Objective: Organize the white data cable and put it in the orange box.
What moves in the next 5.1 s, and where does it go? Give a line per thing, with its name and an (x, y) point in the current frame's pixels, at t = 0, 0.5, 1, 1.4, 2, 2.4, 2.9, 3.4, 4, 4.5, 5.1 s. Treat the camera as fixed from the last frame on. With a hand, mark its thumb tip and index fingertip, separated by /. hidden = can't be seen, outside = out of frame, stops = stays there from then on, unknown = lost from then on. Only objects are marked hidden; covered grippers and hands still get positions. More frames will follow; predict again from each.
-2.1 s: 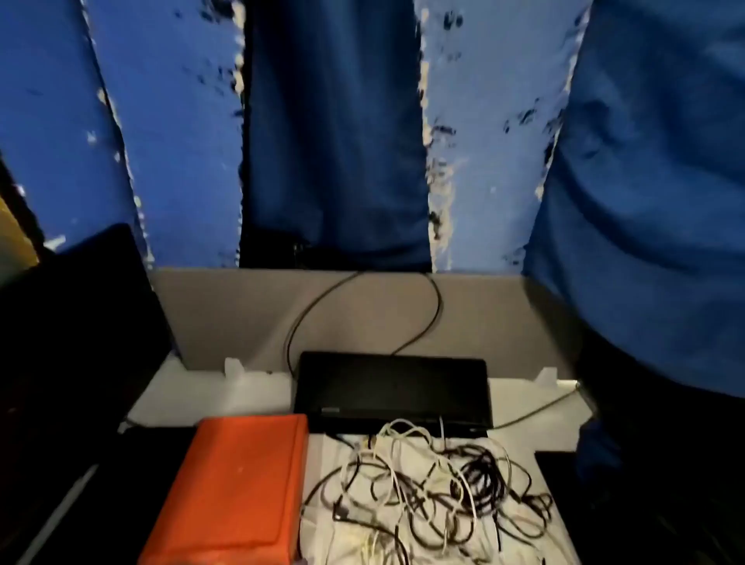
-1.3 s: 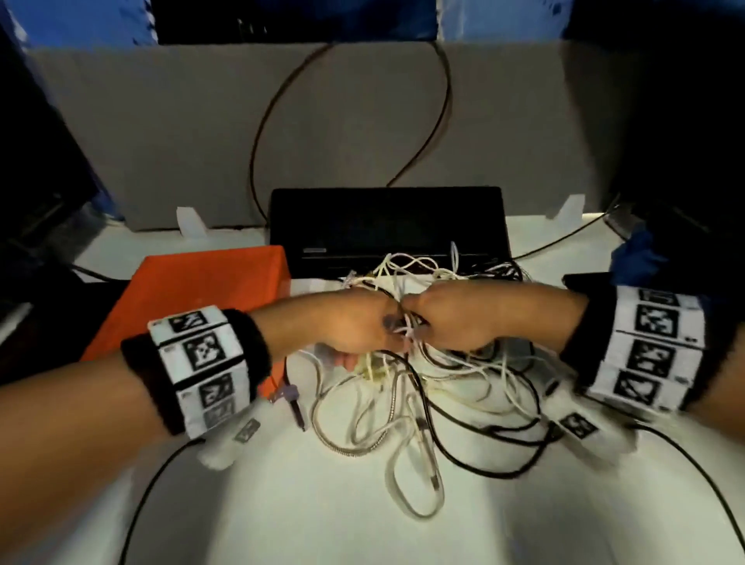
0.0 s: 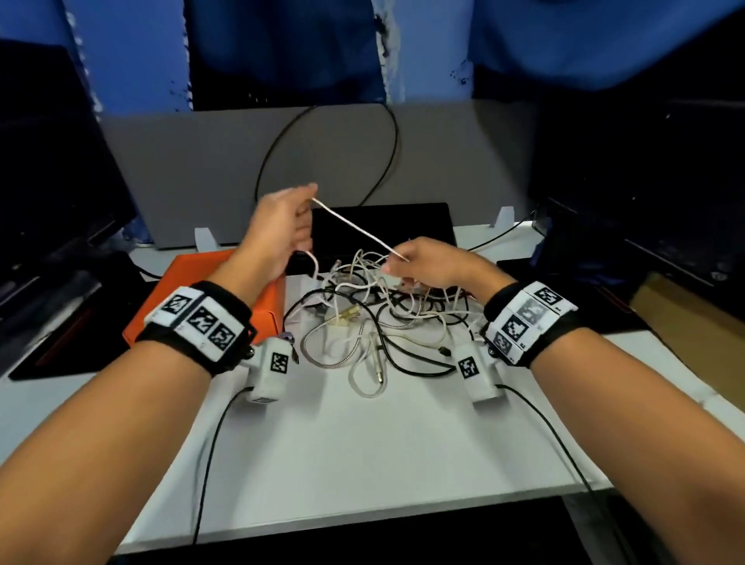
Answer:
white USB data cable: (353, 226) (331, 249) (376, 224) (370, 215) (355, 194) (323, 132) (353, 190) (348, 147) (327, 181) (333, 209) (342, 252)
left hand: (320, 192)/(307, 207) (307, 227)/(319, 244) (382, 278)/(376, 258) (371, 217)/(375, 206) (335, 151)/(339, 179) (199, 83)/(213, 115) (353, 146)/(358, 172) (329, 90)/(329, 101) (342, 154)/(345, 166) (337, 198)/(326, 222) (297, 253)/(290, 296)
right hand: (381, 269)/(395, 280) (355, 298)/(368, 276) (373, 185)/(369, 182) (360, 181)/(359, 182) (342, 161)/(354, 155) (451, 188)/(455, 201) (361, 140)/(359, 151) (362, 159)/(376, 153) (384, 196)/(393, 161) (327, 226)/(332, 197) (403, 245)/(393, 201)

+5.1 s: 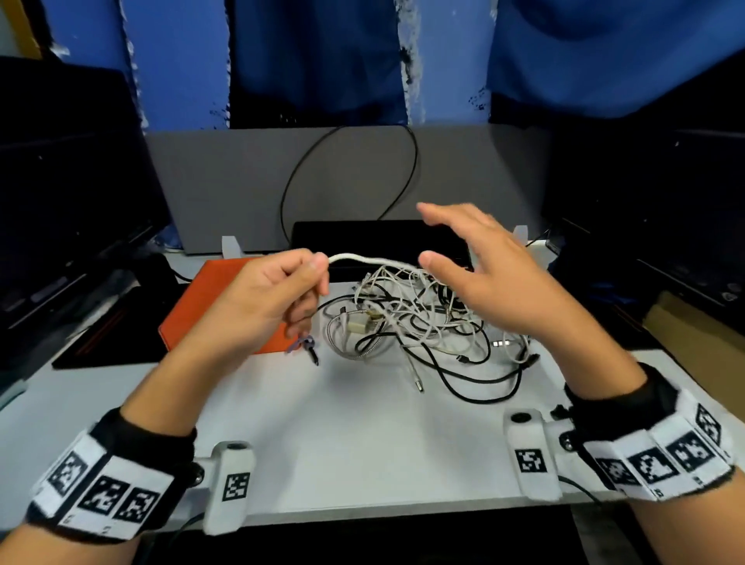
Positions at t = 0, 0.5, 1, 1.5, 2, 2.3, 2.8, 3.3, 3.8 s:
white USB data cable: (367, 260) (366, 251) (361, 265) (350, 232) (345, 272) (362, 276) (366, 258) (366, 254) (365, 260)
left hand: (330, 257)/(322, 296) (324, 244)/(312, 291) (302, 231)/(341, 231) (258, 212)/(288, 189) (304, 217)/(314, 186) (365, 273)/(378, 285) (354, 261)/(367, 279) (346, 253)/(356, 263) (356, 260)/(381, 282)
right hand: (425, 254)/(417, 215) (400, 249)/(392, 263) (385, 288)/(359, 275) (396, 265)/(378, 269) (357, 308)/(337, 315) (366, 298)/(369, 309) (397, 234)/(391, 249) (381, 246)/(370, 270) (388, 258)/(405, 277)

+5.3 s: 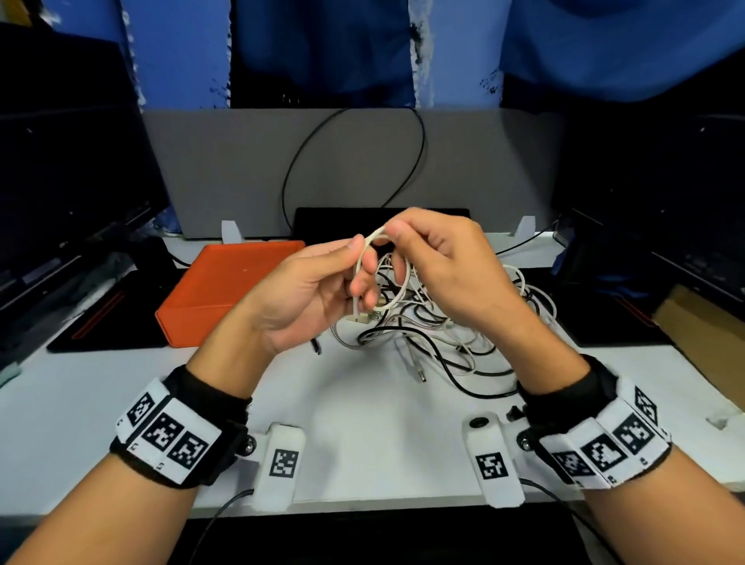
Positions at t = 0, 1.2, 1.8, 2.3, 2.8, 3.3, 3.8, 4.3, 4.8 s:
white USB data cable: (368, 250) (368, 251) (337, 212) (360, 275) (369, 280) (366, 264) (343, 232) (346, 247) (316, 259)
left hand: (363, 244)/(375, 272) (351, 239)/(362, 266) (316, 196)/(344, 200) (367, 257)/(374, 288) (366, 261)/(387, 298) (365, 252)/(393, 280) (345, 229)/(371, 222) (377, 267)/(361, 262) (341, 274)/(294, 282)
right hand: (392, 221)/(382, 249) (377, 236)/(380, 264) (390, 231)/(367, 238) (382, 258)/(397, 264) (379, 259)/(386, 289) (386, 244)/(390, 273) (364, 312)/(384, 320) (408, 256)/(392, 272) (425, 250)/(425, 266)

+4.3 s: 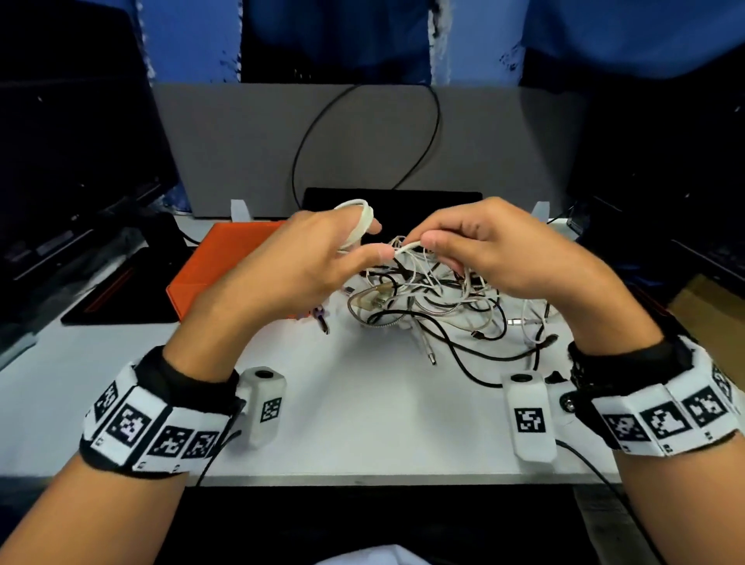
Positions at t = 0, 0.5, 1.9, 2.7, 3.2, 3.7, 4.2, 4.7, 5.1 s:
white USB data cable: (359, 224) (327, 236) (376, 238) (403, 250) (379, 237) (340, 188) (381, 214) (372, 211) (346, 198)
left hand: (390, 245)/(373, 240) (352, 252)/(305, 258) (393, 197)/(398, 241) (398, 208)/(401, 247) (381, 193)/(394, 247) (321, 151)/(345, 147) (401, 225)/(369, 260) (361, 190)/(382, 231) (335, 167)/(360, 189)
right hand: (422, 235)/(405, 251) (438, 230)/(438, 246) (405, 197)/(388, 217) (421, 182)/(398, 215) (402, 183)/(394, 210) (386, 220)/(357, 179) (362, 322)/(377, 333) (410, 198)/(407, 217) (380, 259)/(377, 273)

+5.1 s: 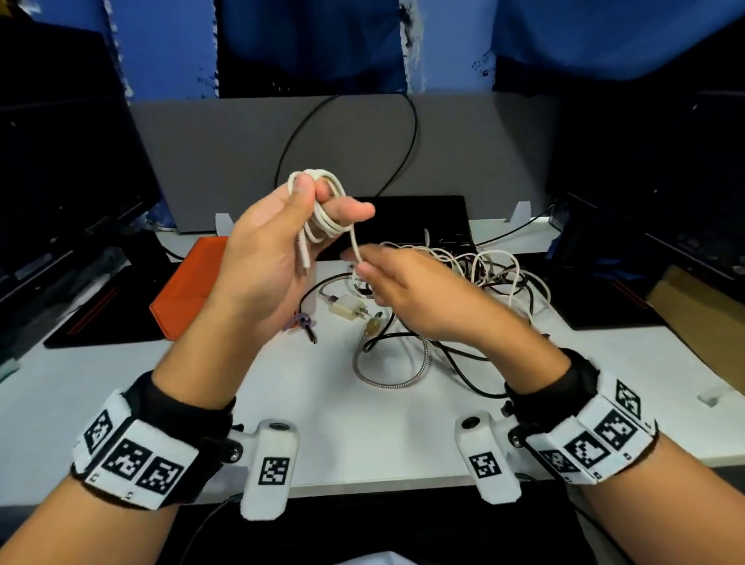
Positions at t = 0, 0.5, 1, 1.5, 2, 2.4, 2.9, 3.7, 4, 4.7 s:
white USB data cable: (320, 210) (372, 241) (347, 234) (368, 225) (373, 276) (383, 269) (369, 226) (367, 229) (362, 232) (360, 224)
left hand: (306, 180)/(332, 201) (360, 217)/(354, 271) (339, 191)/(349, 232) (350, 193)/(367, 236) (370, 237)/(391, 251) (382, 259)/(391, 254) (347, 222)/(363, 214) (336, 255)/(336, 251) (323, 209)/(320, 208) (356, 221)/(333, 228)
right hand: (358, 267)/(358, 282) (363, 240)/(404, 252) (370, 216)/(374, 250) (387, 184)/(370, 227) (368, 241)/(389, 265) (369, 232)/(384, 244) (386, 207)/(383, 239) (389, 210)/(391, 242) (375, 227)/(390, 254) (381, 213)/(385, 245)

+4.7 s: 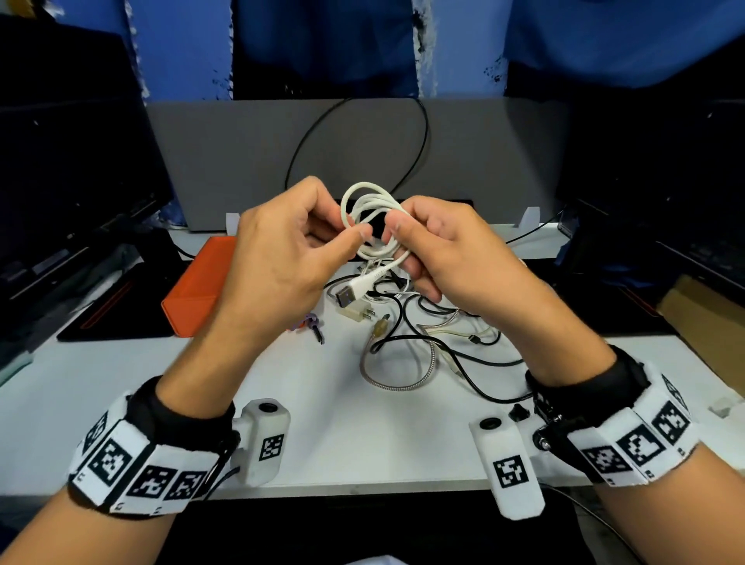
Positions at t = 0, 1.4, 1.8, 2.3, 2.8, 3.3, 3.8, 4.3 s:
white USB data cable: (372, 226) (378, 241) (375, 232) (375, 233) (376, 218) (364, 226) (350, 220) (353, 219)
left hand: (369, 224)/(345, 229) (367, 227)/(363, 257) (360, 218)/(368, 246) (361, 221)/(368, 250) (360, 211)/(367, 239) (354, 212)/(353, 235) (332, 203)/(352, 230) (338, 203)/(355, 230)
right hand: (393, 216)/(396, 248) (415, 217)/(419, 235) (419, 188)/(418, 202) (410, 208)/(410, 217) (401, 198)/(363, 230) (382, 263)/(355, 235) (377, 228)/(367, 270) (381, 220)/(352, 235)

